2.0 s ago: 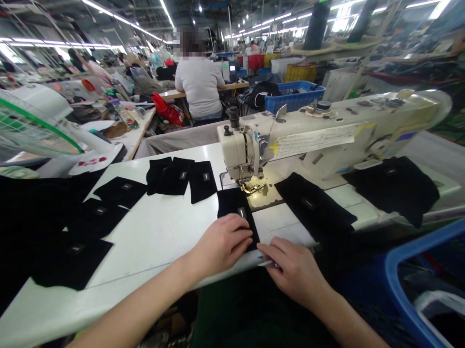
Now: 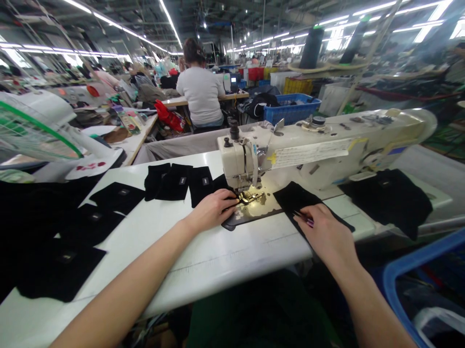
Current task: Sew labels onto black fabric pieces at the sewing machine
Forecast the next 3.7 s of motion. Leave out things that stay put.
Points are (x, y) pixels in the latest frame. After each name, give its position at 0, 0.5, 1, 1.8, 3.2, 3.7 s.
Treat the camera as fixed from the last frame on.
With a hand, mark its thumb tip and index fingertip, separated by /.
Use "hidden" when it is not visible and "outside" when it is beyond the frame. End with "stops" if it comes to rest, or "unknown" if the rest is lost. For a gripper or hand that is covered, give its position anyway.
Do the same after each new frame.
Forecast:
black labeled fabric piece: (222, 189) (219, 185) (216, 189) (199, 267) (168, 196) (139, 175)
small thread snips: (304, 218) (298, 217) (315, 219) hidden hidden hidden
left hand: (238, 208)/(241, 205) (236, 204)/(240, 201) (231, 207)/(237, 203) (183, 319)/(196, 310) (159, 215)/(162, 216) (155, 198)/(158, 195)
right hand: (300, 215)/(302, 216) (300, 216)/(298, 218) (302, 212)/(304, 217) (214, 233)/(220, 233) (193, 179)/(200, 176) (161, 164)/(166, 158)

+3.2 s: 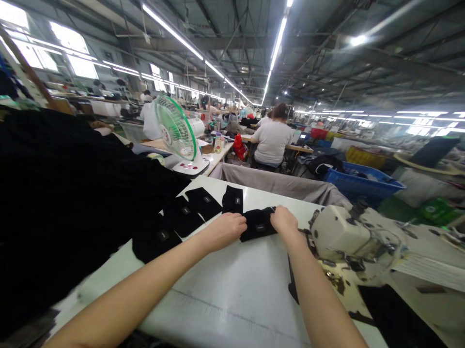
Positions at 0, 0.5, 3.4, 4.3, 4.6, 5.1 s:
black labeled fabric piece: (258, 224) (244, 195) (185, 222) stops
black labeled fabric piece: hidden hidden (422, 336) outside (352, 347) outside
left hand: (239, 235)/(240, 237) (241, 217)/(242, 215) (225, 283)/(236, 263) (361, 280)/(393, 333) (361, 320)/(349, 306) (329, 280)/(319, 275)
right hand: (270, 214)/(274, 214) (248, 189)/(251, 185) (393, 313)/(394, 314) outside outside outside

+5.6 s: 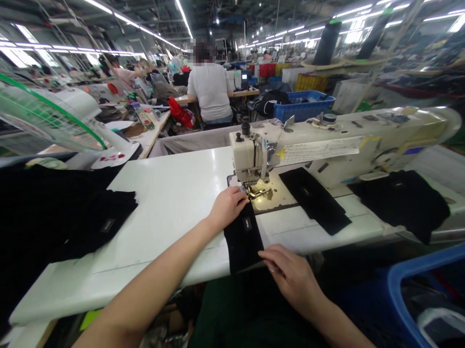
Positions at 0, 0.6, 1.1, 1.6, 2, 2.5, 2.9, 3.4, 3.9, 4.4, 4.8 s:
black labeled fabric piece: (243, 237) (243, 229) (243, 228) (245, 227) (242, 216) (240, 204) (236, 191) (231, 180) (229, 177) (225, 177) (175, 188)
black labeled fabric piece: (312, 198) (312, 198) (312, 198) (312, 198) (312, 198) (312, 198) (312, 198) (312, 198) (304, 187) (302, 184) (306, 194)
small thread snips: (279, 262) (273, 259) (268, 257) (267, 254) (270, 262) (265, 242) (275, 230) (285, 215) (308, 203) (324, 203) (343, 203)
left hand: (246, 201)/(246, 202) (244, 197)/(247, 195) (243, 196)/(248, 194) (243, 210)/(251, 206) (253, 261)/(263, 249) (252, 243)/(259, 234) (248, 224)/(255, 217) (245, 204)/(249, 200) (243, 198)/(249, 195) (236, 199)/(239, 191) (192, 206)/(192, 206)
right hand: (273, 262)/(258, 256) (273, 255)/(261, 251) (276, 257)/(261, 250) (276, 257)/(261, 248) (275, 258)/(261, 246) (267, 240)/(258, 233) (261, 221)/(254, 216) (285, 212)/(278, 207) (302, 201)/(306, 200) (305, 197)/(303, 197) (335, 196)/(331, 187)

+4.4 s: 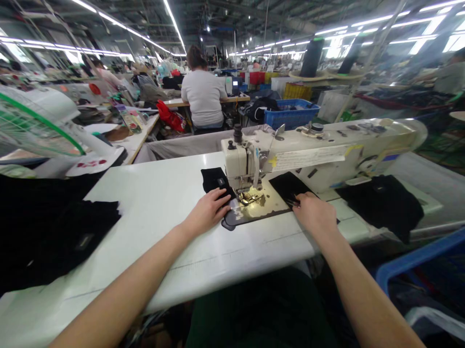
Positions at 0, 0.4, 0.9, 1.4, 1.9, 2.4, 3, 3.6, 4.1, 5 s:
black labeled fabric piece: (217, 185) (165, 197) (157, 205) stops
black labeled fabric piece: (294, 190) (298, 201) (251, 256) (244, 249) (238, 248) (237, 239) (237, 239) (238, 238) (236, 222) (229, 196)
small thread snips: (315, 209) (333, 209) (284, 257) (285, 270) (274, 272) (264, 274) (261, 274) (262, 275) (259, 268) (250, 226)
left hand: (229, 207)/(232, 198) (182, 216)/(182, 216) (254, 227)/(258, 220) (238, 203)/(235, 206) (239, 207)/(241, 210) (239, 203)/(239, 205) (238, 203)/(241, 204) (236, 211)/(241, 209) (248, 268)/(255, 264) (240, 226)/(246, 224)
right hand: (296, 203)/(295, 202) (325, 202)/(321, 194) (264, 255)/(270, 252) (269, 269)/(266, 270) (266, 274)/(251, 266) (265, 265)/(253, 260) (263, 265)/(252, 260) (264, 267)/(252, 257) (265, 265)/(253, 257) (251, 226)/(244, 220)

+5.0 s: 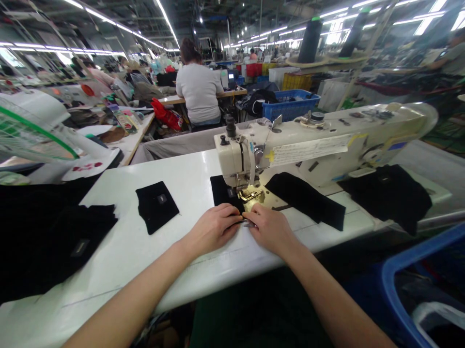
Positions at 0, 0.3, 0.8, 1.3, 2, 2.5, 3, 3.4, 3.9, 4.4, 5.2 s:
black labeled fabric piece: (226, 194) (221, 188) (216, 182) (215, 179) (178, 200) stops
black labeled fabric piece: (302, 197) (302, 197) (302, 197) (298, 193) (283, 206) (259, 255) (265, 260) (247, 249) (229, 248) (233, 246) (234, 237)
small thread snips: (250, 224) (251, 227) (260, 233) (297, 203) (314, 227) (291, 239) (288, 220) (285, 224) (280, 255) (274, 260) (264, 267)
left hand: (239, 225)/(245, 222) (236, 213)/(242, 210) (235, 202)/(240, 200) (233, 201)/(235, 192) (216, 228)/(224, 226) (245, 234)/(245, 209) (255, 239)/(251, 234) (240, 220)/(238, 220) (222, 203)/(221, 204) (237, 203)/(236, 205) (237, 201)/(240, 200)
right hand: (251, 224)/(244, 218) (253, 226)/(246, 218) (265, 233)/(254, 226) (290, 200)/(290, 196) (303, 217)/(299, 207) (272, 237)/(272, 242) (264, 225)/(265, 225) (263, 228)/(260, 225) (261, 258)/(260, 260) (263, 270)/(251, 265) (265, 262)/(255, 262)

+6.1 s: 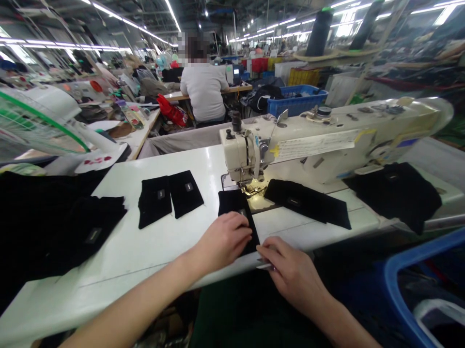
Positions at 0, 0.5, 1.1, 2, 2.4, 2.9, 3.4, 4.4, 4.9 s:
black labeled fabric piece: (237, 215) (234, 206) (229, 187) (220, 177) (216, 178) (193, 190) stops
black labeled fabric piece: (307, 202) (307, 202) (307, 202) (308, 201) (306, 197) (257, 267) (259, 289) (256, 252) (256, 249)
small thread snips: (266, 266) (262, 248) (250, 214) (287, 213) (309, 204) (304, 285) (322, 300) (286, 256) hidden
left hand: (249, 235)/(253, 236) (249, 248)/(255, 241) (242, 217)/(248, 213) (238, 198)/(242, 193) (230, 200)/(235, 193) (217, 200)/(237, 212) (255, 233)/(268, 239) (247, 231)/(254, 226) (248, 242)/(253, 239)
right hand: (276, 264)/(256, 251) (269, 246)/(253, 237) (255, 214)/(246, 211) (285, 211)/(279, 202) (301, 196)/(297, 192) (279, 280)/(277, 273) (312, 305)/(302, 315) (279, 258)/(273, 257) (263, 216)/(263, 213)

